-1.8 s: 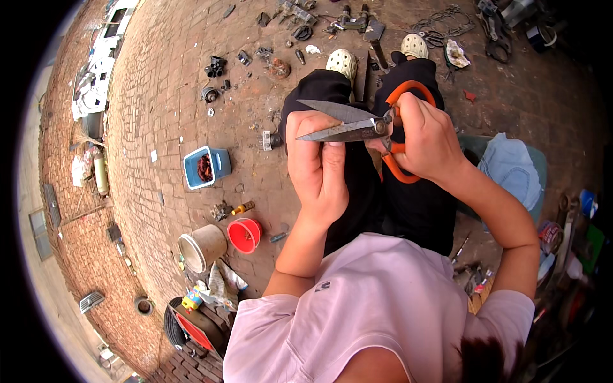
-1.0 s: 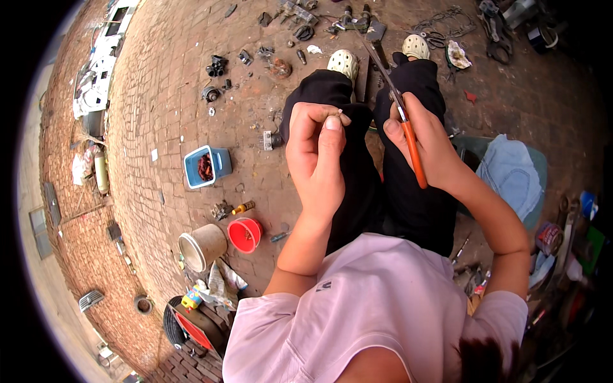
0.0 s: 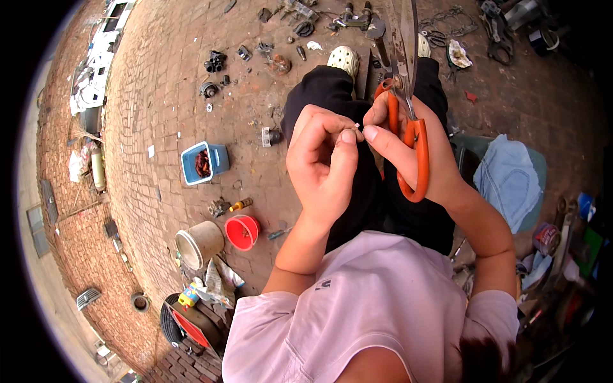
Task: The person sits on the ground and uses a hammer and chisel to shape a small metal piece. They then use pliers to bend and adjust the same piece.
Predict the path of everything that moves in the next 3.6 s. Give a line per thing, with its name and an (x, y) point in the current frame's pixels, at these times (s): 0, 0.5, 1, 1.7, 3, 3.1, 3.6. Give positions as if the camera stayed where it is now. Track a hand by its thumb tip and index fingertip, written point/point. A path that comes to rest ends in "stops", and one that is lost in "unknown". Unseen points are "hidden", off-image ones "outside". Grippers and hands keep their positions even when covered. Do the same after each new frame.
orange-handled scissors: (405, 88) (418, 82) (410, 87) (442, 80) (397, 136) stops
small metal piece: (356, 126) (360, 134) (371, 134) (366, 132) hidden hidden hidden
left hand: (351, 134)/(351, 134) (357, 140)/(353, 134) (368, 141)/(367, 136) (363, 140)/(362, 137) (348, 153)/(351, 139) (352, 151)/(355, 137) (351, 149)/(353, 134)
right hand: (365, 129)/(378, 123) (366, 133)/(382, 122) (372, 138)/(387, 122) (374, 130)/(386, 117) (377, 160)/(414, 113) (378, 159)/(414, 113) (377, 157)/(410, 109)

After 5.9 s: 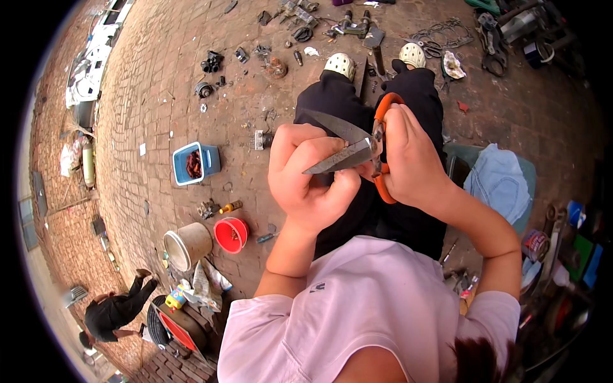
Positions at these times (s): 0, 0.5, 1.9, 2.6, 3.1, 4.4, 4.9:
orange-handled scissors: (372, 146) (368, 146) (362, 147) (356, 150) (359, 149) stops
left hand: (346, 160)/(341, 144) (341, 156)/(333, 142) (328, 151)/(325, 141) (332, 145)/(325, 144) (335, 149)/(327, 143) stops
right hand: (351, 167)/(383, 125) (350, 168)/(382, 128) (347, 177)/(376, 134) (344, 182)/(365, 145) (353, 175)/(371, 138) (353, 167)/(381, 134) (357, 167)/(381, 133)

